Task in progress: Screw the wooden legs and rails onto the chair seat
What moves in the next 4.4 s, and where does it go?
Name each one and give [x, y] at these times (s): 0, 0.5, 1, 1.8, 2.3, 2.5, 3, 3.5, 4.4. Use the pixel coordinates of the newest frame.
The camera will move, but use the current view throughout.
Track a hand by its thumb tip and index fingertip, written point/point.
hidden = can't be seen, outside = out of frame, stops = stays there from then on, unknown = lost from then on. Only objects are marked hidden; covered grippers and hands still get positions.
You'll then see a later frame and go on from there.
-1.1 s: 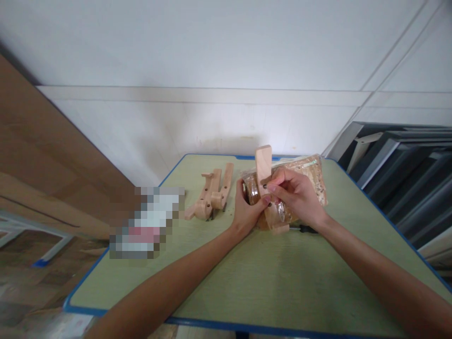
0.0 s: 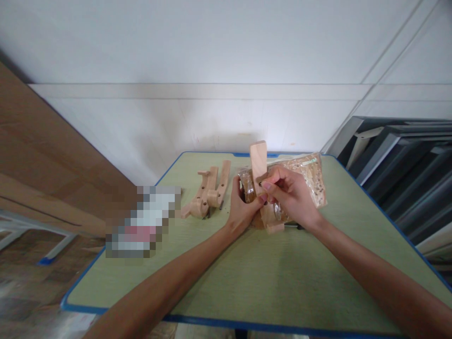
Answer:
plastic-wrapped chipboard block: [282, 184] [283, 183] [281, 184] [280, 184] [278, 185] [276, 184] [275, 185] [275, 178] [273, 174]
curved wooden leg: [263, 188] [259, 189] [257, 185] [257, 184] [257, 184] [256, 185] [256, 185] [259, 176] [263, 178]
black-handled screwdriver: [295, 226] [295, 226] [295, 226] [295, 226] [295, 226] [295, 226] [319, 231] [321, 168] [295, 197]
small metal screw: [261, 185] [258, 182] [255, 179] [255, 181] [255, 181] [255, 182] [254, 182] [259, 173] [262, 175]
left hand: [268, 194]/[252, 184] [265, 192]/[251, 181] [261, 189]/[249, 178] [261, 188]/[249, 177] [259, 188]/[248, 178] [259, 187]/[247, 178] [258, 188]/[243, 176] [262, 180]/[244, 170] [264, 183]/[245, 170]
right hand: [263, 185]/[270, 193] [261, 185]/[266, 189] [262, 185]/[258, 184] [257, 191]/[253, 184] [264, 192]/[263, 179] [295, 204]/[298, 202] [329, 231]/[330, 233] [321, 180]/[327, 176] [300, 208]/[303, 206]

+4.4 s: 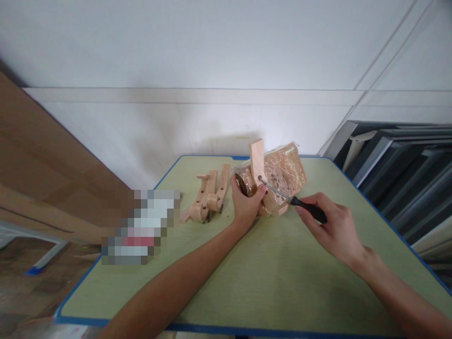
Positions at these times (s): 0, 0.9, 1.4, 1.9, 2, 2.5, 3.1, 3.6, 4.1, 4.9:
curved wooden leg: [262, 182] [267, 184] [272, 189] stops
black-handled screwdriver: [295, 201] [304, 199] [310, 203] [311, 204] [310, 204] [302, 206] [305, 204] stops
small metal screw: [261, 179] [268, 179] [275, 185] [272, 185] stops
left hand: [263, 186]/[245, 174] [269, 189]/[248, 175] [273, 194]/[252, 174] [271, 192]/[247, 173] [271, 192]/[248, 173] [269, 192]/[249, 174] [270, 191]/[247, 173] [272, 194]/[253, 179] stops
right hand: [300, 211]/[302, 208] [308, 209]/[310, 207] [317, 213]/[314, 212] [316, 212]/[313, 209] [315, 212]/[312, 210] [307, 210]/[308, 217] [305, 212]/[305, 210] [311, 214]/[308, 214] [308, 213]/[305, 214] [307, 213]/[305, 213]

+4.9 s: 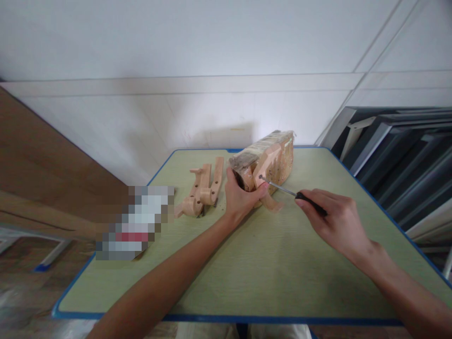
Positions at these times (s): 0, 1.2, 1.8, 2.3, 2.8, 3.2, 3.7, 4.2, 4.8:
right hand: [299, 203]/[298, 204] [300, 205]/[300, 204] [298, 206]/[299, 211] [298, 206]/[299, 212] [298, 205]/[299, 212] [297, 205]/[298, 212] [296, 204]/[295, 210] [298, 197]/[306, 217] [298, 206]/[299, 204]

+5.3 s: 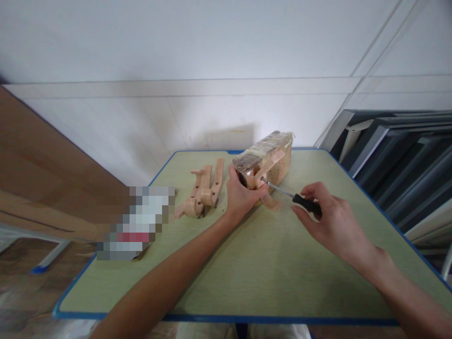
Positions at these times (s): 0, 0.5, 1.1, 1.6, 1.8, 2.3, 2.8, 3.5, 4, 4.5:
right hand: [296, 207]/[301, 201] [300, 207]/[300, 203] [299, 207]/[303, 204] [301, 204]/[304, 200] [301, 202]/[303, 201] [302, 206]/[302, 203] [303, 205]/[306, 198] stops

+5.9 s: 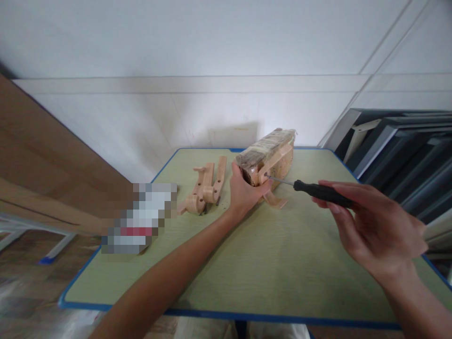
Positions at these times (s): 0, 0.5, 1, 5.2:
black-handled screwdriver: [304, 186] [302, 194] [303, 188] [256, 146]
small metal screw: [267, 174] [266, 175] [266, 174] [244, 163]
right hand: [328, 210]/[330, 186] [318, 209]/[336, 214] [324, 200]/[333, 200] [254, 151]/[257, 120]

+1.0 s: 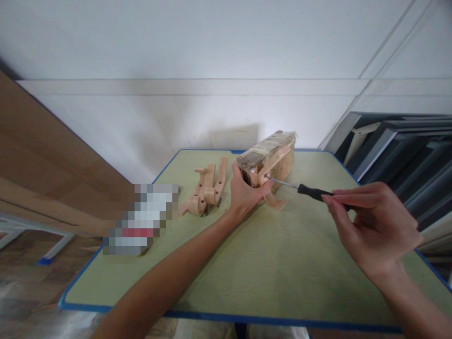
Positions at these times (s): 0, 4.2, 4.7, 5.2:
plastic-wrapped chipboard block: [269, 160] hidden hidden [273, 177]
curved wooden leg: [266, 177] hidden hidden [253, 172]
black-handled screwdriver: [304, 190] [259, 149] [254, 147] [259, 148]
small metal screw: [268, 176] [247, 165] stops
right hand: [325, 202]/[334, 203] [257, 153]/[260, 123] [267, 145]/[254, 139] [260, 147]/[267, 137]

